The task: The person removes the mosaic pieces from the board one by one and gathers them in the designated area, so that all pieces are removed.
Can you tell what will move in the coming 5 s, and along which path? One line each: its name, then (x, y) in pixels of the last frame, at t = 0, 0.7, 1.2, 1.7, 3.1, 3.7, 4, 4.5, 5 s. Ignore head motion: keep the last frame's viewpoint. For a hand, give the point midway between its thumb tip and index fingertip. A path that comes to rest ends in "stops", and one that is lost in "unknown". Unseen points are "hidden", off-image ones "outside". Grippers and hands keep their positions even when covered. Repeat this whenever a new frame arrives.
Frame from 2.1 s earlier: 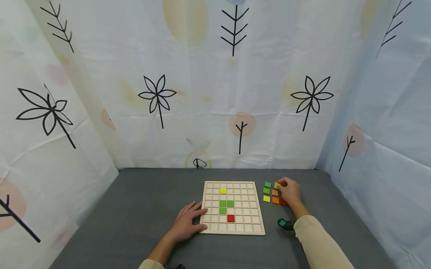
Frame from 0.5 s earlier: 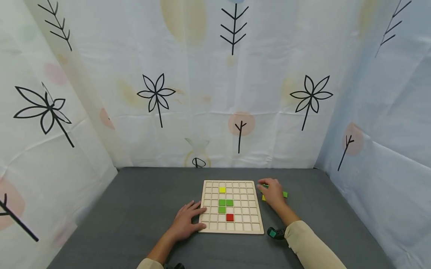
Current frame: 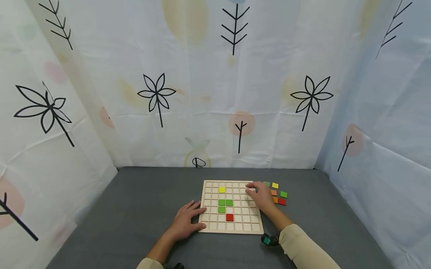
green square mosaic tile: (230, 203) (230, 203) (230, 203) (230, 203) (230, 201) (241, 196) (247, 195) (262, 191) (273, 187)
right hand: (245, 190) (231, 201) (228, 204) (228, 205) (229, 203) (240, 199) (246, 196) (260, 193) (274, 188)

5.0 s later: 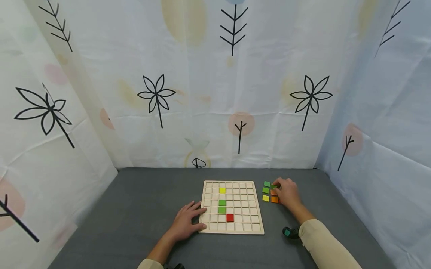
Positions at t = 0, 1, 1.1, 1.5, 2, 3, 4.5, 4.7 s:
green square mosaic tile: (273, 187) (283, 186) stops
right hand: (274, 188) (284, 188) (284, 188) (283, 186) (270, 192) (238, 202) (228, 219) (228, 219)

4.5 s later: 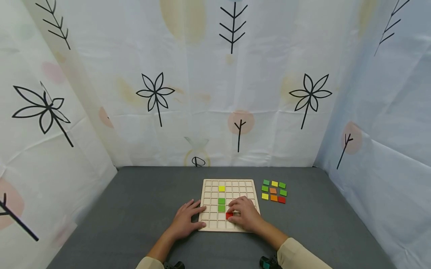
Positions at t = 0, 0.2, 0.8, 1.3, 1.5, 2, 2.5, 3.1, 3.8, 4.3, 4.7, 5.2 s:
red square mosaic tile: (230, 215) (230, 215) (229, 215) (229, 215) (229, 215) (238, 205) (253, 199) (264, 201) (265, 203) stops
right hand: (227, 218) (227, 218) (228, 218) (227, 217) (227, 217) (236, 207) (251, 202) (263, 204) (264, 205) (262, 201) (252, 192) (241, 188)

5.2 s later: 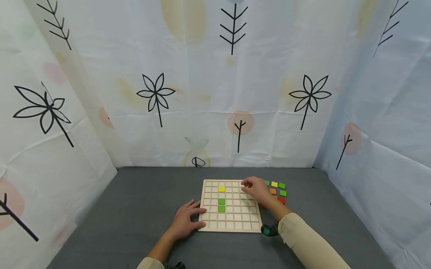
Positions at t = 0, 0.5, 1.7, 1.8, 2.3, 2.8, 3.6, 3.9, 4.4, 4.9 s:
yellow square mosaic tile: (222, 189) (222, 189) (222, 189) (222, 189) (221, 189) (221, 189) (222, 189) (225, 190) (229, 191) (236, 193)
right hand: (241, 188) (233, 186) (222, 190) (222, 190) (221, 191) (221, 190) (222, 191) (223, 191) (228, 192) (235, 195)

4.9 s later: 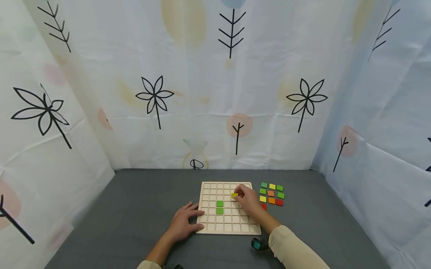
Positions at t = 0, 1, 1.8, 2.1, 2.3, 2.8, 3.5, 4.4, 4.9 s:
yellow square mosaic tile: (234, 195) (251, 200) (265, 204) (268, 204) (270, 206) stops
right hand: (233, 197) (250, 202) (264, 205) (268, 207) (270, 208) (272, 209) (272, 209) (265, 206) (257, 206)

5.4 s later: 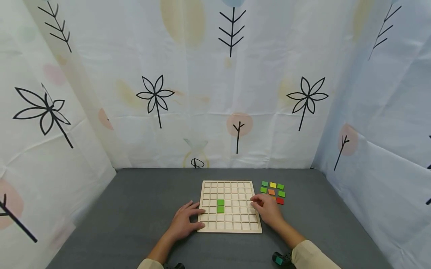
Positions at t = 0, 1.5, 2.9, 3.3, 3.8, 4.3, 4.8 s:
right hand: (250, 204) (225, 201) (221, 202) stops

